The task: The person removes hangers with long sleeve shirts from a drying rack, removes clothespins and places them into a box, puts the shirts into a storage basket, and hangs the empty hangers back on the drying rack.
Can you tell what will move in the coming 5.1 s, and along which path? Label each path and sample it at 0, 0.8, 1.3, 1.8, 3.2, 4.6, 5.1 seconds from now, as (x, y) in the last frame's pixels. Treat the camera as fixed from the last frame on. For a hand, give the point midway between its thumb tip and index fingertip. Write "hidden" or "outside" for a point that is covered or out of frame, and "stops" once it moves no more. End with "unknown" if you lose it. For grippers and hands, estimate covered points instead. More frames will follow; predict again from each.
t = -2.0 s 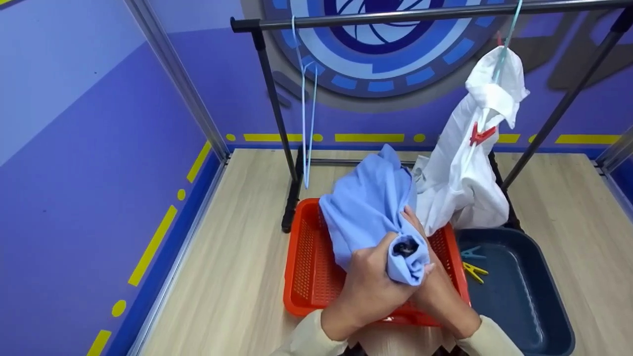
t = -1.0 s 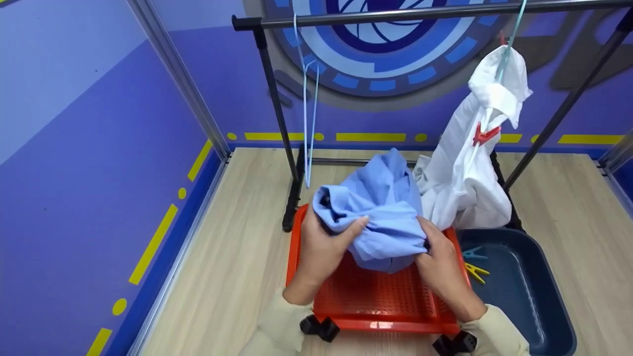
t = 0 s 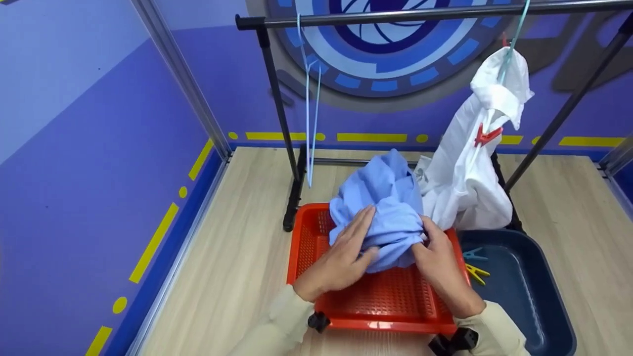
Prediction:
light blue shirt: (382, 208) (380, 198) (383, 198) (381, 198) (379, 193) (348, 193) (364, 222)
red plastic basket: (377, 272) (377, 272) (377, 272) (377, 272) (385, 264) stops
left hand: (379, 231) (397, 218) (394, 226) (390, 226) (380, 213) (348, 201) (365, 245)
right hand: (412, 230) (396, 223) (401, 230) (425, 245) (453, 256) (454, 250) (454, 248)

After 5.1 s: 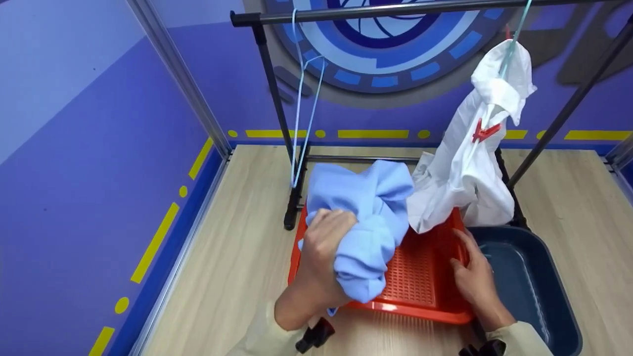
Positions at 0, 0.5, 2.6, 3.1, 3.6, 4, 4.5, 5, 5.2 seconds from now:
light blue shirt: (363, 222) (384, 248) (379, 245) (385, 247) (400, 237) (395, 245) (397, 248) (396, 252) (395, 253)
left hand: (364, 246) (417, 315) (404, 242) (409, 245) (378, 230) (383, 237) (395, 245) (390, 254) (391, 263)
right hand: (456, 246) (455, 246) (392, 276) unknown

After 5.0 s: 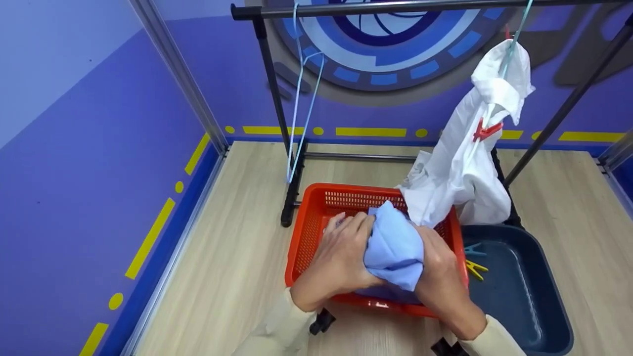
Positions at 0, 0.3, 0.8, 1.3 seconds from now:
light blue shirt: (394, 249) (393, 250) (387, 247) (378, 238)
left hand: (388, 251) (389, 260) (383, 253) (374, 245)

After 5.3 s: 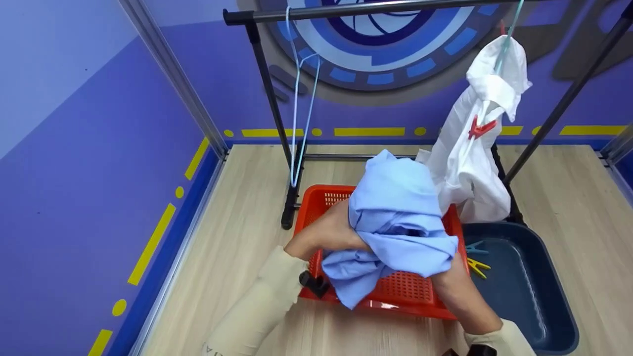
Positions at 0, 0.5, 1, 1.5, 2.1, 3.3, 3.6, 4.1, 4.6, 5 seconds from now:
light blue shirt: (394, 225) (391, 243) (396, 249) (396, 253) (390, 255) (389, 253) (388, 253) (383, 254) stops
left hand: (382, 230) (381, 241) (386, 248) (385, 250) (401, 230) (374, 262) (376, 256) (356, 237) (306, 237) (304, 238)
right hand: (422, 241) (431, 254) (439, 260) (444, 259) (449, 261) (449, 262) (449, 263) (462, 257) (459, 263) (459, 262)

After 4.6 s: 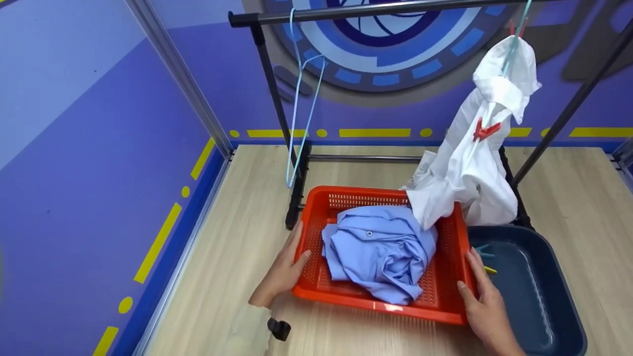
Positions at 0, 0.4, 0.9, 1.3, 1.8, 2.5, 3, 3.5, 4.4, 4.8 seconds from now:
white shirt pinned on a teal hanger: (479, 144) (479, 144) (479, 144) (479, 144) (479, 144) (483, 146) (485, 144) (486, 143) (488, 140) (488, 135)
left hand: (310, 238) (308, 239) (309, 238) (317, 233) (370, 215) (447, 180) (470, 159) (484, 152) (483, 147) (481, 144)
right hand: (464, 267) (464, 266) (464, 264) (477, 253) (485, 254) (468, 279) stops

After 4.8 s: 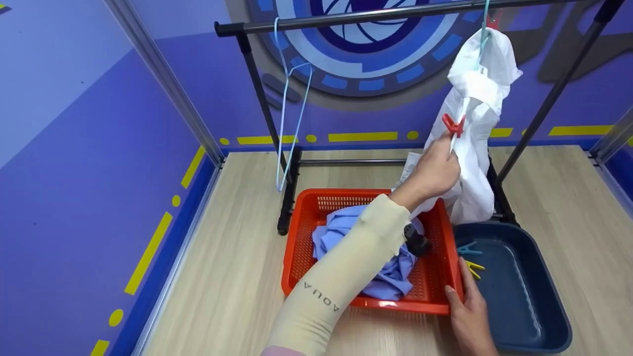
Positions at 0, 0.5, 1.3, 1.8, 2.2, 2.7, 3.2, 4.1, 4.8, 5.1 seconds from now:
white shirt pinned on a teal hanger: (468, 134) (466, 129) (463, 130) (460, 134) (453, 139) (441, 145) (429, 152) (413, 158) (405, 161) (401, 164)
left hand: (460, 142) (451, 141) (439, 151) (431, 162) (418, 169) (400, 173) (385, 175) (361, 180) (346, 188) (340, 191)

